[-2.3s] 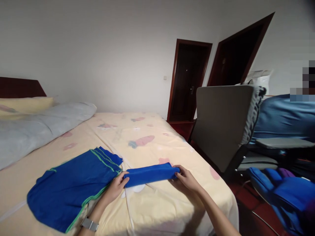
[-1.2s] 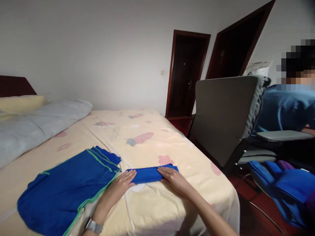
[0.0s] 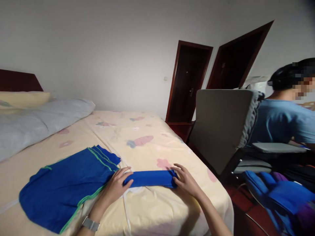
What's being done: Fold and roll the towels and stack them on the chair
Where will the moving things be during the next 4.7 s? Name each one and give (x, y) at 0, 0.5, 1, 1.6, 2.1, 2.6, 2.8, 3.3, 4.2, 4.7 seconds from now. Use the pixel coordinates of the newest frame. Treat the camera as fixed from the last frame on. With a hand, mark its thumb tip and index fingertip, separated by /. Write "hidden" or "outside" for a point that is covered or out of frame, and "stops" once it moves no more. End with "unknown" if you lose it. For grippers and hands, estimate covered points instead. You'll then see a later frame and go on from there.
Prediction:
blue towel: (151, 178) (148, 178) (149, 173) (285, 142) (290, 188) (272, 185) stops
blue towel with green trim: (66, 186) (66, 186) (66, 186) (66, 186) (66, 186) (66, 186) (66, 186) (70, 180) (137, 211) (140, 202)
left hand: (131, 179)/(134, 173) (126, 184)/(135, 175) (124, 178)/(131, 169) (150, 174)/(156, 168) (121, 169)/(121, 167) (93, 191)/(95, 184) (95, 191)/(99, 190) (96, 189)/(96, 192) (133, 169)/(136, 165) (127, 167)/(129, 167)
right hand: (175, 178)/(170, 168) (169, 179)/(163, 171) (174, 177)/(167, 168) (312, 163)/outside (281, 188)/(288, 192) (221, 181)/(218, 176) (151, 178)/(149, 180) (108, 174)/(113, 173) (172, 177)/(170, 177) (179, 175)/(176, 175)

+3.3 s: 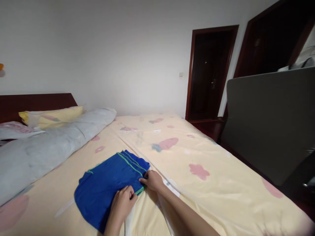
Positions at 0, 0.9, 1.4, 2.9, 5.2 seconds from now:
blue towel with green trim: (109, 185) outside (191, 221) hidden (224, 209)
left hand: (131, 194)/(132, 198) (166, 176)/(169, 172) (159, 173)/(160, 173) (128, 149)/(127, 146) (150, 229)/(150, 219)
right hand: (140, 180)/(144, 178) (217, 188)/(214, 188) (227, 187)/(222, 187) outside (292, 227)/(275, 217)

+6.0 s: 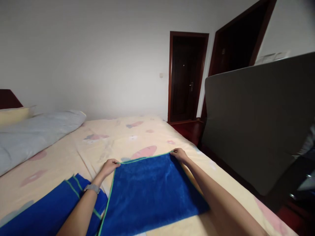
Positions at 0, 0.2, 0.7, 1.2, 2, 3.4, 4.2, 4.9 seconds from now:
blue towel with green trim: (152, 193) (151, 195) outside hidden outside outside outside outside
left hand: (121, 165)/(120, 166) (121, 162)/(118, 163) outside/(22, 184) unknown
right hand: (169, 153)/(171, 154) (168, 150)/(170, 153) outside/(292, 158) outside (179, 234)/(170, 212) outside outside outside

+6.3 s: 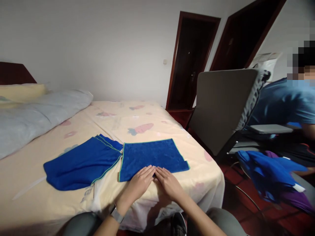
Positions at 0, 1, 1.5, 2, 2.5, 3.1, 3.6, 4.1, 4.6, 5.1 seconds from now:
left hand: (150, 178)/(156, 170) (125, 175)/(130, 172) (124, 163)/(122, 161) (122, 166)/(123, 166) (147, 169)/(153, 165) (131, 172)/(135, 169) (141, 169)/(148, 163) (127, 173)/(134, 167) (125, 168)/(130, 164) unknown
right hand: (158, 177)/(154, 168) (185, 167)/(178, 164) (180, 154)/(180, 154) (183, 155)/(182, 154) (156, 170)/(150, 164) (180, 162)/(174, 158) (160, 166)/(153, 160) (179, 162)/(173, 157) (181, 159)/(174, 155) (177, 151)/(177, 147)

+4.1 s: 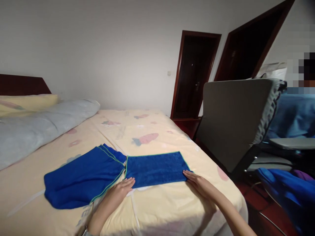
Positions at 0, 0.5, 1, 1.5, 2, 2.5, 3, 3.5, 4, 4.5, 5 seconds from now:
left hand: (130, 189)/(138, 182) (128, 183)/(134, 178) unknown
right hand: (189, 179)/(182, 172) (191, 175)/(182, 170) (186, 165)/(185, 160) (192, 168)/(189, 165) (161, 181)/(155, 172) (183, 178)/(176, 171) (186, 177)/(181, 168) (170, 180)/(166, 168) (184, 178)/(179, 168) (187, 169)/(182, 165) (184, 160)/(184, 156)

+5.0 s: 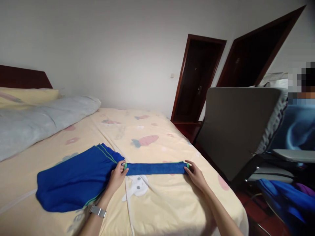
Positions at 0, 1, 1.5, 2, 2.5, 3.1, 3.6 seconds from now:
blue towel with green trim: (156, 168) (156, 167) (155, 167) (158, 167) (160, 179) (158, 179) (157, 178)
left hand: (127, 168)/(126, 163) (135, 173)/(138, 163) (142, 173)/(148, 166) (129, 171)/(136, 165) (130, 172)/(131, 168) (135, 186)/(145, 180) (123, 185)/(139, 178)
right hand: (185, 166)/(184, 161) (177, 169)/(175, 159) (165, 170)/(161, 162) (187, 165)/(182, 160) (194, 171)/(190, 167) (177, 185)/(171, 174) (184, 180)/(177, 171)

